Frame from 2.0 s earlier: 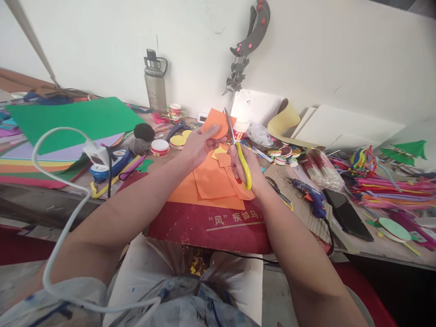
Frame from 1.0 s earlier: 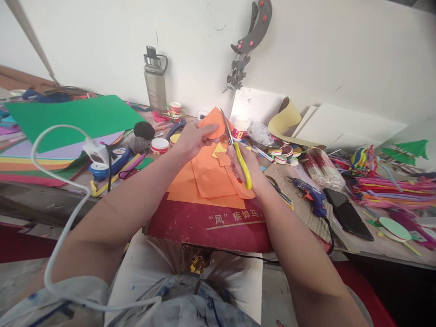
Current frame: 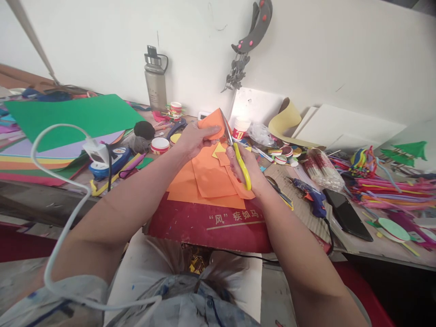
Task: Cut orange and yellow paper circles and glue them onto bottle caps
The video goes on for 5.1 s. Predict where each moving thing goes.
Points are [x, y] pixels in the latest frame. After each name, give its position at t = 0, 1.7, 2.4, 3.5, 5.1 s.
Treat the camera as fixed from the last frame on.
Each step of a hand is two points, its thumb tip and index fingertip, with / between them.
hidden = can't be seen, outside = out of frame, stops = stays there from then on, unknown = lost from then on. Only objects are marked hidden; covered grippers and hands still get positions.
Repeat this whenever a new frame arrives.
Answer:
left hand: [229, 128]/[217, 128] [228, 131]/[213, 132] [223, 131]/[208, 131] [227, 124]/[218, 135] [226, 126]/[211, 132]

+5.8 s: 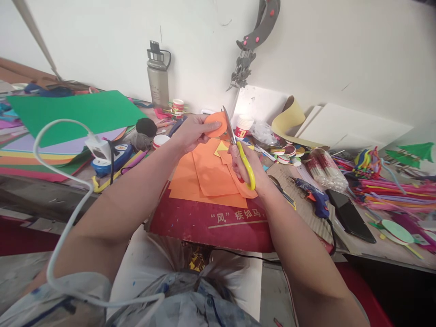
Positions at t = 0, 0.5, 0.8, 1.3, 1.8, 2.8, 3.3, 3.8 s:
yellow-handled scissors: [238, 145] [237, 145] [236, 145] [237, 145] [237, 145] [236, 145] [236, 145] [250, 143]
small orange paper cutout: [215, 124] [214, 123] [212, 123] [214, 125] [213, 124] [214, 125] [212, 124] [217, 134]
left hand: [229, 124]/[214, 130] [225, 122]/[211, 128] [225, 120]/[217, 126] [226, 123]/[218, 128] [225, 120]/[218, 126] [227, 124]/[220, 125] [225, 122]/[217, 123] [223, 135]/[218, 134]

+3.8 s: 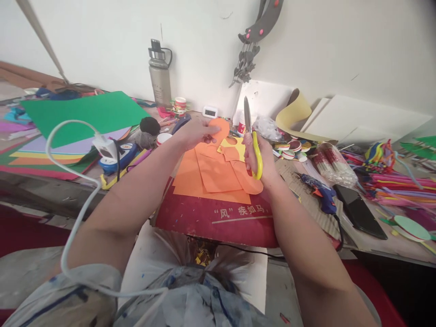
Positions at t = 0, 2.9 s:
small orange paper cutout: [219, 130] [214, 169]
left hand: [225, 131]/[220, 131] [229, 106]/[224, 106]
right hand: [245, 129]/[245, 144] [241, 130]/[244, 134]

